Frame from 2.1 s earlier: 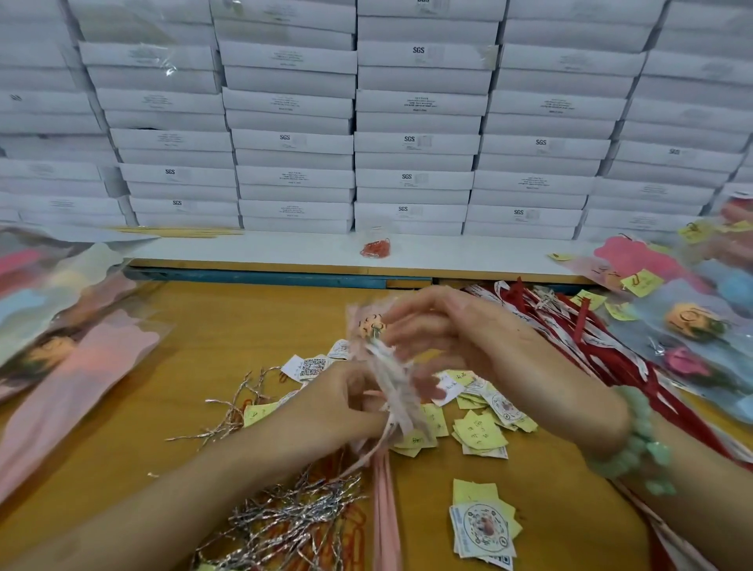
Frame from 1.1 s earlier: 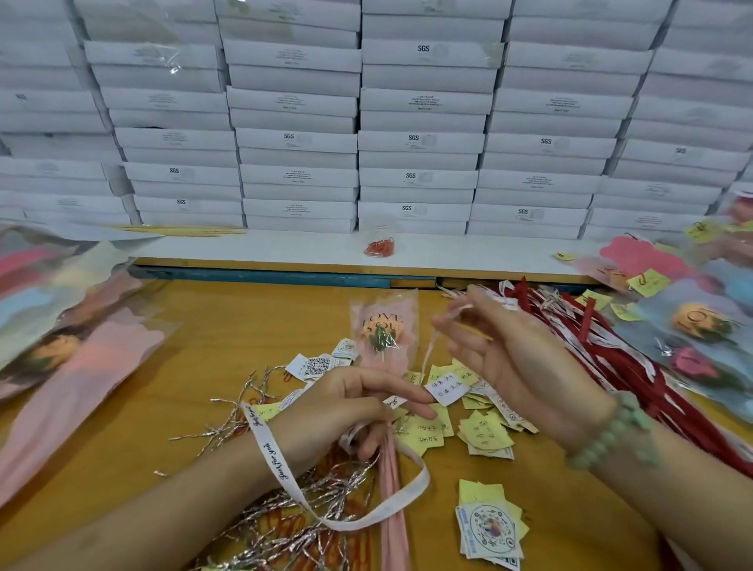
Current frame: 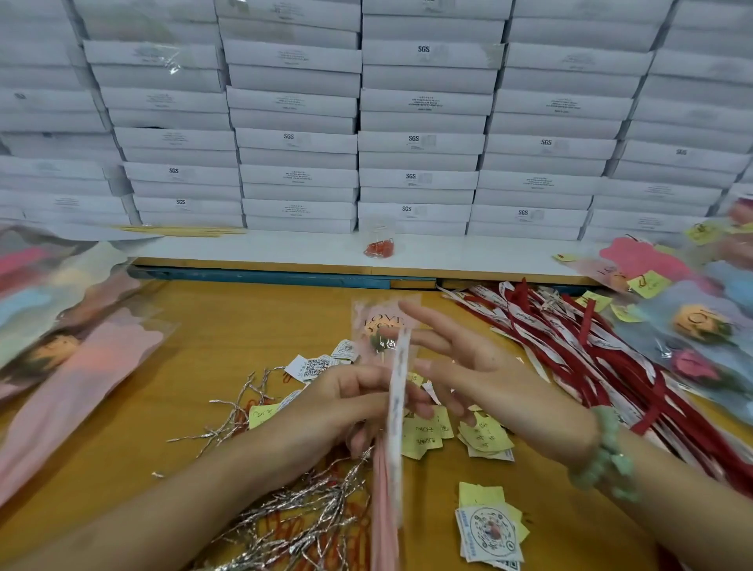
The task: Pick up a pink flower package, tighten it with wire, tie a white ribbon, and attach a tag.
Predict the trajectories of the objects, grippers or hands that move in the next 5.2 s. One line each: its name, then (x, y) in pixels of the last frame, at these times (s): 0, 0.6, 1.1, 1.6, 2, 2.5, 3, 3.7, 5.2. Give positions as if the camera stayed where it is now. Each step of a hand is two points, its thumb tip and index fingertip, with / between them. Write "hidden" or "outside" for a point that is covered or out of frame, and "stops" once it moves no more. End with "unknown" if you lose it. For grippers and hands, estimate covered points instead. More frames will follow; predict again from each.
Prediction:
white printed ribbon: (397, 406) (393, 381) (380, 395) (400, 403) (400, 388) (397, 405) (392, 398) (390, 411) (402, 402)
left hand: (407, 399)/(426, 405) (396, 377)/(417, 405) (388, 362)/(411, 387) (395, 378)/(405, 375) (414, 408)/(409, 394) (399, 410)/(401, 401) (389, 409)/(388, 397) (354, 415)/(339, 408) (338, 423)/(328, 410)
right hand: (414, 357)/(398, 296) (445, 332)/(468, 255) (409, 386)/(414, 394) (394, 409)/(401, 402) (394, 399)/(393, 382) (395, 412)/(391, 391) (410, 378)/(406, 367) (484, 371)/(450, 345) (486, 368)/(485, 376)

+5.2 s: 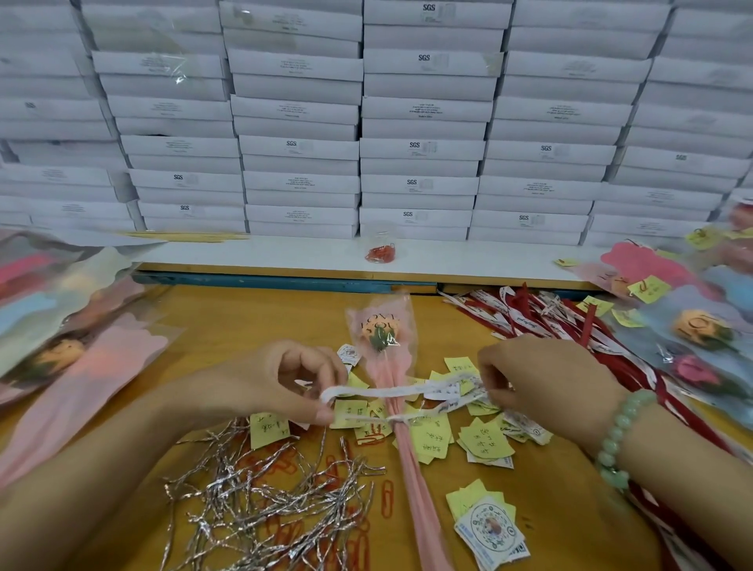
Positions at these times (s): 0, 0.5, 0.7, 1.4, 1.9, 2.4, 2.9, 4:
pink wrapped flower package: (394, 403) (384, 402) (377, 403) (378, 402) (376, 412) stops
white printed ribbon: (402, 406) (384, 417) (375, 416) (376, 415) (383, 398) (381, 405) (384, 397) (385, 396)
left hand: (338, 427)/(328, 413) (279, 298)/(281, 286) (268, 330)/(279, 300) (355, 415)/(344, 413) (391, 380)/(409, 372) (380, 381)/(404, 385) (389, 411)/(414, 407) (387, 380)/(395, 391)
right hand: (486, 373)/(485, 381) (493, 343)/(482, 340) (508, 343)/(484, 318) (403, 400)/(399, 394) (398, 401)/(390, 396) (393, 422)/(410, 398) (413, 372)/(396, 367) (403, 387)/(407, 396)

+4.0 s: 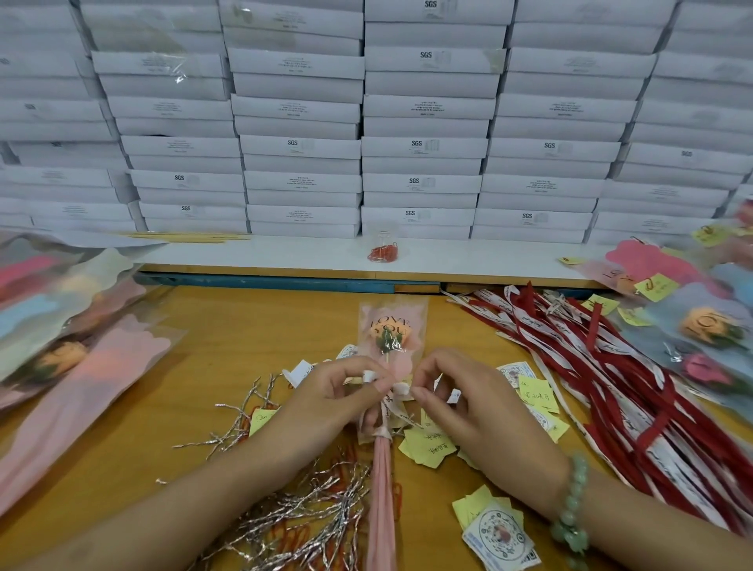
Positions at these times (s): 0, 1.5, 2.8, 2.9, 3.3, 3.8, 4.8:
pink wrapped flower package: (384, 412) (409, 408) (415, 404) (415, 403) (414, 402) (374, 428) (393, 490)
white printed ribbon: (391, 398) (405, 406) (417, 416) (417, 417) (409, 417) (409, 417) hidden
left hand: (392, 381)/(400, 393) (395, 411)/(396, 416) (387, 438)/(383, 431) (396, 435)/(398, 418) (392, 402)/(420, 382) (367, 354)/(364, 319) (367, 395)/(375, 325)
right hand: (409, 389)/(413, 397) (407, 401)/(400, 395) (450, 384)/(444, 378) (437, 380)/(435, 375) (423, 384)/(394, 370) (398, 425)/(371, 434) (471, 360)/(455, 335)

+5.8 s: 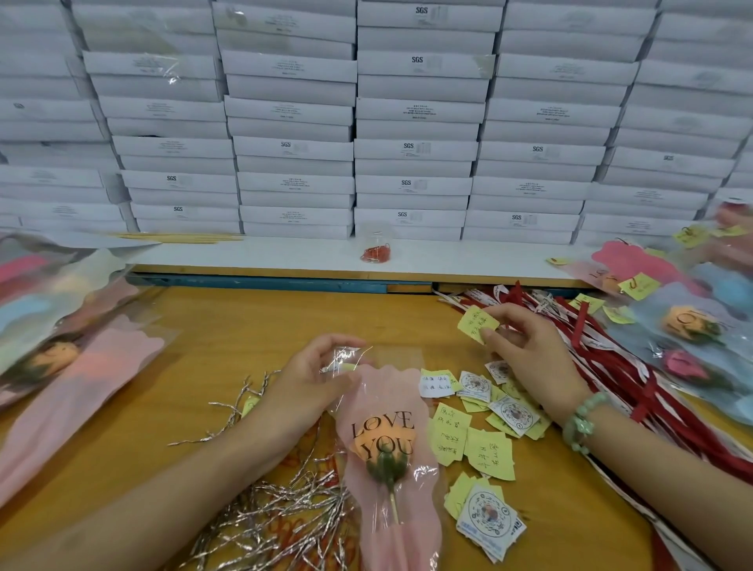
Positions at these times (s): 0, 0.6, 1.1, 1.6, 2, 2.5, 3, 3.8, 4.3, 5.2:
pink wrapped flower package: (392, 480) (393, 483) (395, 481) (392, 480) (388, 477) (391, 481) (385, 482) (385, 479) (389, 520) (394, 539)
yellow handwritten tag: (478, 324) (422, 325) (373, 356) (369, 367) (367, 370) (370, 366) (365, 360) (363, 373) (359, 364) (359, 371)
left hand: (359, 376)/(369, 344) (354, 366)/(361, 344) (350, 354)/(351, 362) (347, 353)/(349, 362) (345, 359)/(346, 349) (355, 357)/(369, 347) (359, 362)/(354, 361) (356, 356)/(364, 350) stops
right hand: (482, 330)/(474, 316) (427, 317)/(423, 331) (377, 340)/(377, 339) (371, 351)/(374, 350) (367, 353)/(370, 352) (371, 349)/(370, 350) (369, 344)/(373, 347) (366, 358)/(366, 350) (284, 489)/(283, 491) (291, 456)/(296, 434)

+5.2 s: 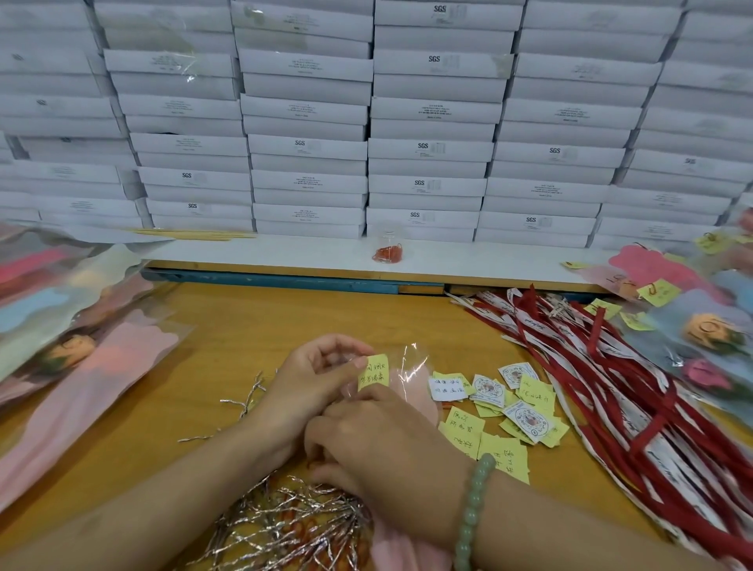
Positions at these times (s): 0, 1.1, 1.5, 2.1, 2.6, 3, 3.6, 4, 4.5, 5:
pink wrapped flower package: (406, 544) (406, 488) stops
red paper clip: hidden hidden (398, 330) (379, 346) (377, 350) (390, 334) (380, 344) (383, 343) (374, 347) (375, 344)
right hand: (302, 456)/(308, 433) (345, 369)/(336, 365) (398, 319)/(400, 317) (375, 332)/(378, 332) (372, 338)/(373, 339) (385, 322)/(380, 322) (380, 333)/(385, 334) (379, 333)/(386, 336) (376, 348)/(373, 337) (378, 341)/(378, 341)

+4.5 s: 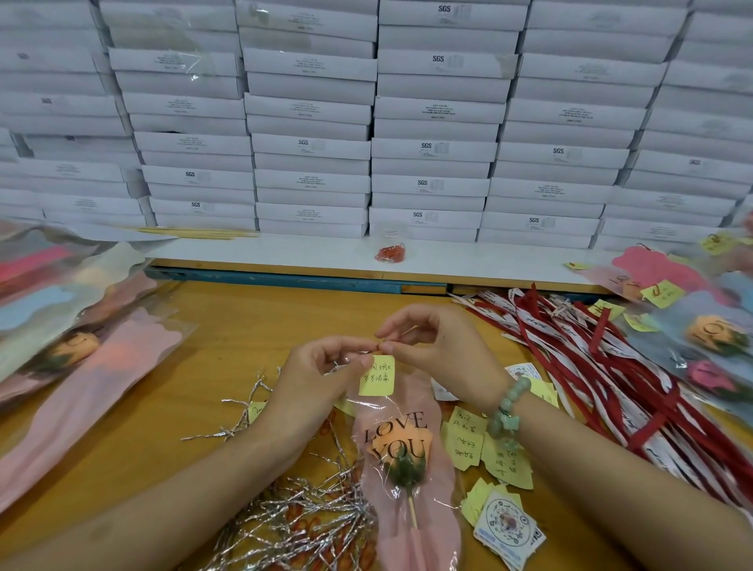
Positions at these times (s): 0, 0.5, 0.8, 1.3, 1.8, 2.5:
red paper clip: (378, 346) (378, 344) (383, 343) (381, 348) (381, 352) (377, 361)
left hand: (369, 357)/(381, 344) (370, 357)/(377, 345) (374, 358)/(377, 353) (373, 359)/(372, 355) (374, 359)/(372, 357) (369, 356)/(366, 353)
right hand: (379, 347)/(377, 336) (381, 341)/(381, 341) (383, 342)/(390, 324) (377, 339)/(383, 326) (377, 341)/(381, 331) (371, 345)/(376, 339)

